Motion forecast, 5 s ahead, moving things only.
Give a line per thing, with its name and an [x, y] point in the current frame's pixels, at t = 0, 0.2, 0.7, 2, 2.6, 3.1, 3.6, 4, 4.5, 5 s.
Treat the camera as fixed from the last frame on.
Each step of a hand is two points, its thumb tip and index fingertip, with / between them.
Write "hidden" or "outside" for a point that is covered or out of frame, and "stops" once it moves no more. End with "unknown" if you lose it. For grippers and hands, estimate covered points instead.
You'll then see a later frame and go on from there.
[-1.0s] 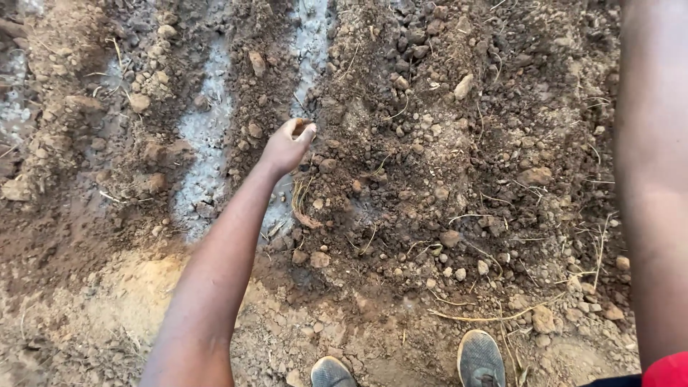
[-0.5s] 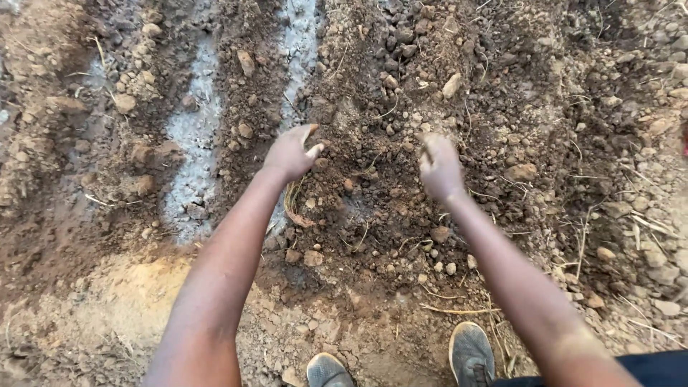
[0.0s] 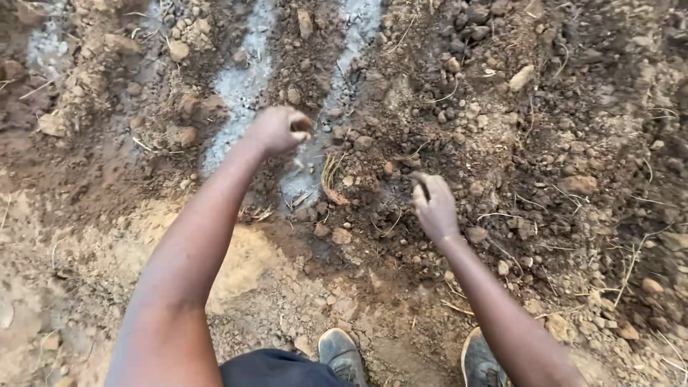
bunch of seedlings with reddish roots: [330, 182] [330, 182] [340, 182] [348, 166] [346, 167] [340, 168] [337, 175] [346, 180] [341, 179] [340, 171]
single thin seedling: hidden hidden hidden hidden hidden hidden [374, 150] [371, 159] [385, 139] [420, 52]
left hand: [309, 136]/[311, 129] [318, 178]/[314, 182] [333, 189]/[329, 183] [333, 177]/[334, 163] [326, 169]/[329, 156] [331, 157]/[336, 141] [344, 164]/[344, 145] [352, 175]/[351, 157] [364, 161]/[365, 153] [412, 79]/[409, 75]
right hand: [416, 188]/[411, 178] [369, 199]/[367, 189] [343, 204]/[347, 192] [348, 181]/[345, 176] [351, 181]/[348, 179] [353, 170]/[346, 166] [379, 149]/[372, 135] [377, 159]/[377, 143] [427, 145]/[420, 130] [489, 86]/[480, 72]

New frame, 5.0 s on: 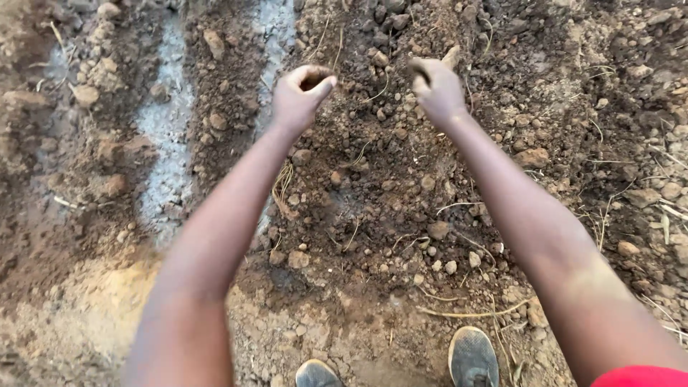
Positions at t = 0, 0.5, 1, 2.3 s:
single thin seedling: [338, 54] [355, 29] [364, 29] [381, 37]
left hand: [336, 84]/[334, 80] [350, 48]/[346, 44] [356, 48]/[351, 44] [369, 57]/[364, 51]
right hand: [419, 77]/[408, 64] [367, 59]/[370, 34] [366, 74]/[371, 55] [376, 68]/[384, 49]

